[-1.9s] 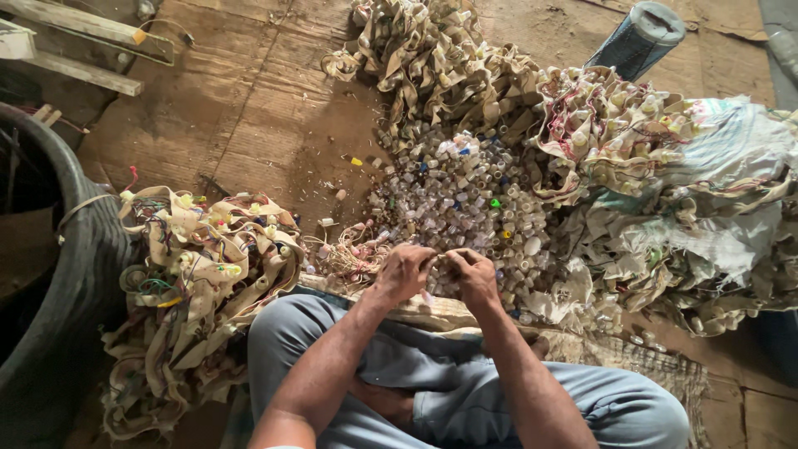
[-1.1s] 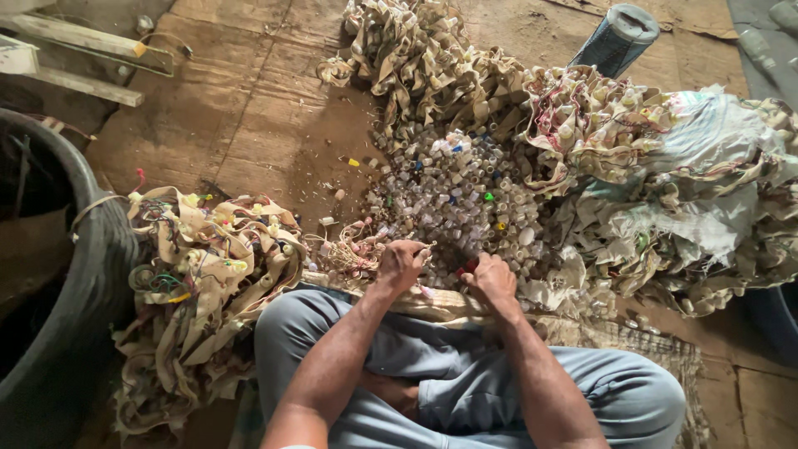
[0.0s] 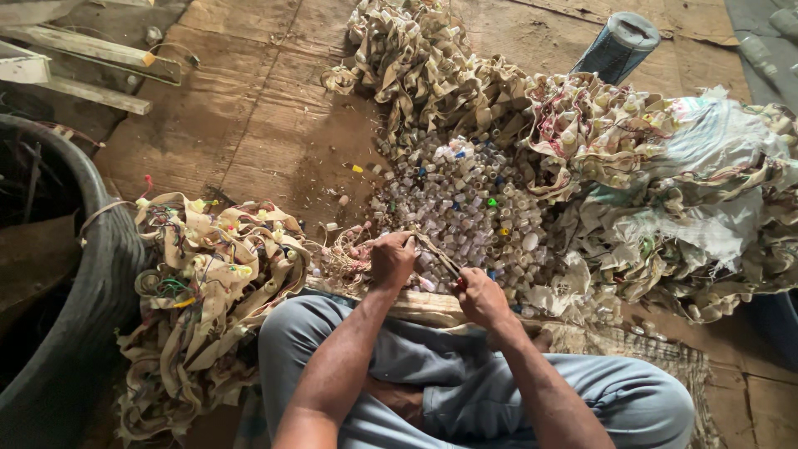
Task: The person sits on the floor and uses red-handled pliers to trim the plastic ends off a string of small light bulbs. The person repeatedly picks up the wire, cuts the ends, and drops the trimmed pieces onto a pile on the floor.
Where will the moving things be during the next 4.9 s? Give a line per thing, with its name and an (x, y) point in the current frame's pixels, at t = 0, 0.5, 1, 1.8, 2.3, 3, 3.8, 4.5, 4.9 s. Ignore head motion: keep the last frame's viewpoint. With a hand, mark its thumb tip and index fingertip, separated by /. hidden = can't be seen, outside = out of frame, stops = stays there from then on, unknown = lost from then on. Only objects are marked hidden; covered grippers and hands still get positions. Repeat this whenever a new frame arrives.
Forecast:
red-handled pliers: (449, 267) (448, 269) (450, 271) (458, 296) (464, 304) (464, 304) (464, 304) (459, 292) (455, 274)
short wire with small light bulbs: (414, 234) (415, 235) (414, 236) (413, 248) (438, 262) (442, 258) (436, 254) (434, 250) (430, 247)
left hand: (412, 238)/(412, 233) (412, 242)/(412, 235) (413, 241)/(413, 235) (410, 235)/(407, 231) (437, 264)/(441, 253) (426, 260)/(429, 263) (428, 258)/(424, 259) (432, 253)/(432, 250) (429, 250)/(428, 247)
right hand: (456, 288)/(461, 283) (451, 289)/(456, 282) (452, 280)/(456, 284) (459, 280)/(471, 263) (448, 260)/(439, 262) (451, 269)/(450, 252) (460, 253)/(455, 250) (455, 297)/(472, 283) (455, 301)/(465, 304)

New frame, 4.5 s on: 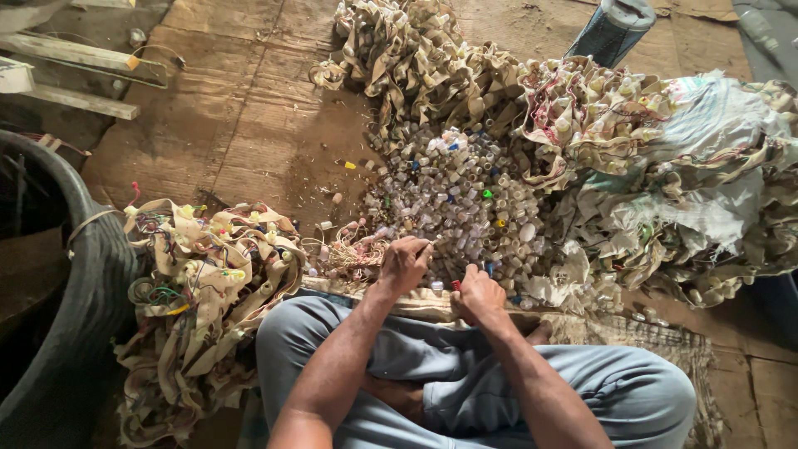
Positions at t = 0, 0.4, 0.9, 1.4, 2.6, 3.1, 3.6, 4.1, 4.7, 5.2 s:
red-handled pliers: (458, 286) (453, 268) (445, 264) (441, 271) hidden (476, 278) (476, 278) (476, 278) (476, 278) hidden
short wire with small light bulbs: (430, 244) (427, 242) (411, 229) (408, 233) (377, 214) (379, 214) (379, 215) (381, 216) (381, 218) (443, 252)
left hand: (429, 248)/(428, 245) (425, 245)/(424, 241) (410, 231)/(409, 230) (408, 236)/(405, 240) (380, 212)/(386, 215) (380, 215)/(385, 217) (381, 214)/(384, 215) (383, 215)/(384, 214) (385, 216)/(386, 216) (438, 275)/(446, 248)
right hand: (454, 291)/(471, 276) (454, 295)/(465, 298) (443, 278)/(456, 284) (439, 285)/(447, 287) (454, 262)/(460, 252) (430, 249)/(425, 250) (409, 269)/(435, 245) (412, 262)/(430, 239) (429, 271)/(435, 248) (447, 268)/(448, 242)

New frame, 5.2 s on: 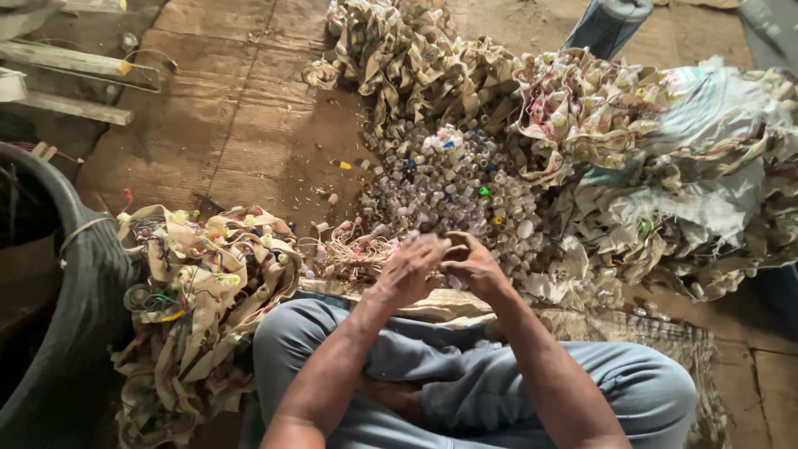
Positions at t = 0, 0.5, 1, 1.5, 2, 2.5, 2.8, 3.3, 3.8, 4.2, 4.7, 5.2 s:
red-handled pliers: hidden hidden hidden hidden hidden hidden hidden (456, 260) (460, 259) (429, 279) (428, 279) (424, 273)
short wire with small light bulbs: (440, 249) (432, 248) (435, 248) (438, 247) (439, 249) (437, 243) (436, 246) (408, 229) (398, 222) (396, 224) stops
left hand: (435, 273)/(442, 245) (424, 244)/(422, 239) (432, 249)/(427, 253) (432, 247)/(429, 251) (432, 248)/(428, 252) (425, 245)/(422, 248) (431, 247)/(434, 242) (403, 230)/(403, 229) (396, 222)/(397, 223) (393, 225)/(396, 224) (399, 232)/(400, 234) (399, 232)/(405, 233)
right hand: (444, 265)/(446, 238) (449, 244)/(441, 242) (442, 246)/(438, 243) (442, 250)/(440, 244) (450, 242)/(449, 234) (459, 237)/(454, 241) (446, 241)/(440, 243) (463, 276)/(474, 268) (467, 279)/(465, 276) (439, 306)/(443, 298) (432, 305)/(435, 298) (422, 288)/(424, 298)

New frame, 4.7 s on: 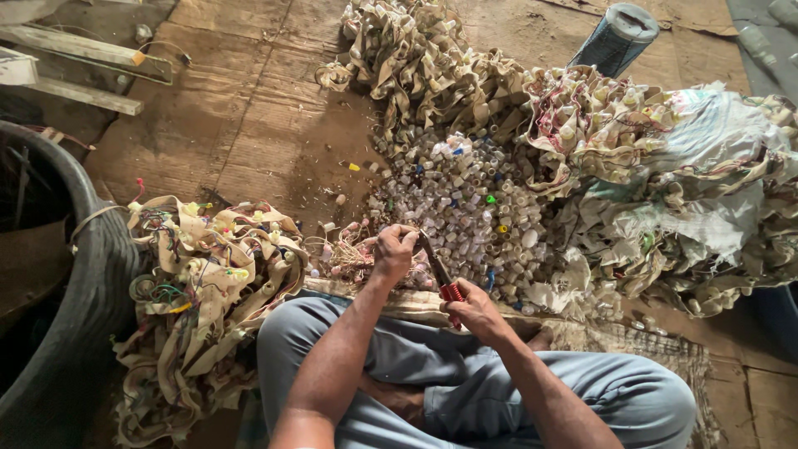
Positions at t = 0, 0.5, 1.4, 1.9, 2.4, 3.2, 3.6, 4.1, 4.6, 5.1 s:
red-handled pliers: (443, 278) (439, 271) (469, 284) (470, 300) (470, 300) (470, 300) (470, 300) (470, 300) (470, 300) (462, 303)
short wire with small light bulbs: (414, 229) (415, 228) (416, 236) (435, 259) (445, 260) (443, 264) (445, 261) (440, 261) (446, 259) (433, 246)
left hand: (413, 231)/(414, 234) (414, 231)/(419, 233) (432, 256)/(423, 253) (439, 271)/(441, 240) (441, 261)/(438, 259) (431, 267)/(430, 267) (428, 266)/(434, 264) (437, 268)/(440, 249) (440, 263)/(442, 260) (431, 250)/(430, 248)
right hand: (443, 305)/(446, 298) (434, 288)/(435, 297) (463, 283)/(475, 281) (445, 269)/(437, 260) (454, 260)/(449, 257) (456, 255)/(448, 255) (457, 264)/(454, 255) (447, 262)/(442, 262) (460, 254)/(452, 255) (452, 294)/(474, 284)

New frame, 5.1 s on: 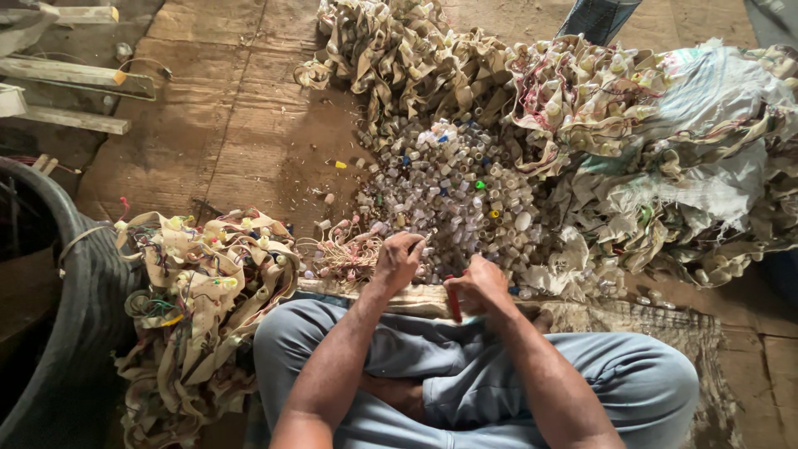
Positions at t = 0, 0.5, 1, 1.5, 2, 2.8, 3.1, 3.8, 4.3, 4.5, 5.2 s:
red-handled pliers: (454, 294) (446, 264) (430, 265) (431, 262) (455, 258) (459, 285) (459, 285) (459, 285) (459, 285) (459, 285) hidden
short wire with small light bulbs: (424, 238) (410, 227) (407, 226) (405, 222) (393, 220) (358, 198) (426, 237) (429, 247) (425, 245) stops
left hand: (422, 242)/(421, 240) (408, 229)/(409, 227) (404, 235)/(405, 234) (404, 234)/(408, 234) (386, 222)/(396, 221) (358, 200)/(365, 195) (378, 204)/(358, 187) (419, 253)/(419, 257) (415, 250)/(417, 252) (416, 248)/(419, 251) (425, 243)/(421, 232)
right hand: (448, 285)/(470, 273) (443, 274)/(445, 271) (436, 290)/(441, 282) (432, 284)/(440, 270) (442, 264)/(453, 280) (394, 260)/(397, 256) (434, 228)/(434, 240) (436, 245)/(432, 239) (433, 242)/(429, 239) stops

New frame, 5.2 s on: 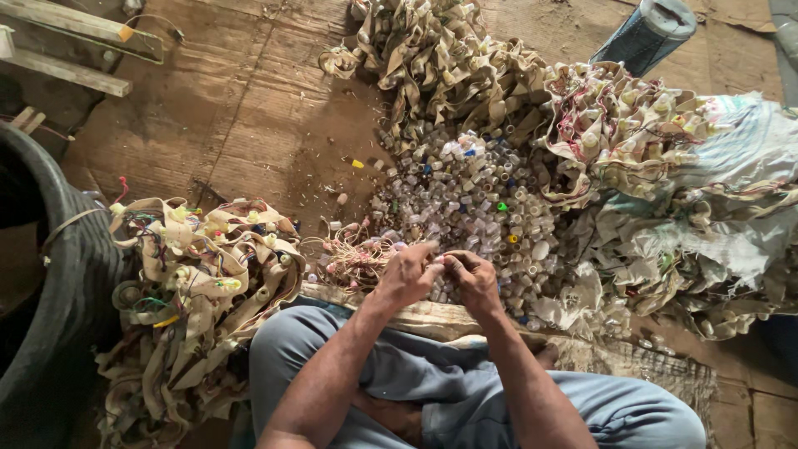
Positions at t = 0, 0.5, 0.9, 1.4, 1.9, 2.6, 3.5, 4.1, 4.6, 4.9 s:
red-handled pliers: hidden hidden (476, 299) (470, 273) (458, 298) (462, 284) (467, 321) stops
short wire with small light bulbs: (439, 259) (443, 261) (430, 245) (423, 242) (424, 239) (417, 228) (372, 201) (440, 260) (446, 257) (452, 270)
left hand: (440, 264)/(437, 251) (439, 262)/(439, 257) (429, 252)/(432, 249) (424, 244)/(426, 238) (423, 241)/(424, 237) (415, 231)/(417, 228) (370, 200)/(376, 199) (426, 265)/(444, 249) (438, 263)/(437, 259) (442, 268)/(442, 264)
right hand: (447, 259)/(440, 259) (456, 258)/(450, 254) (471, 321)/(492, 304) (470, 311)/(469, 305) (465, 321)/(464, 311) (463, 295)/(464, 301) (399, 294)/(402, 281) (444, 259)/(436, 260) (459, 261)/(455, 253) (465, 251)/(450, 252)

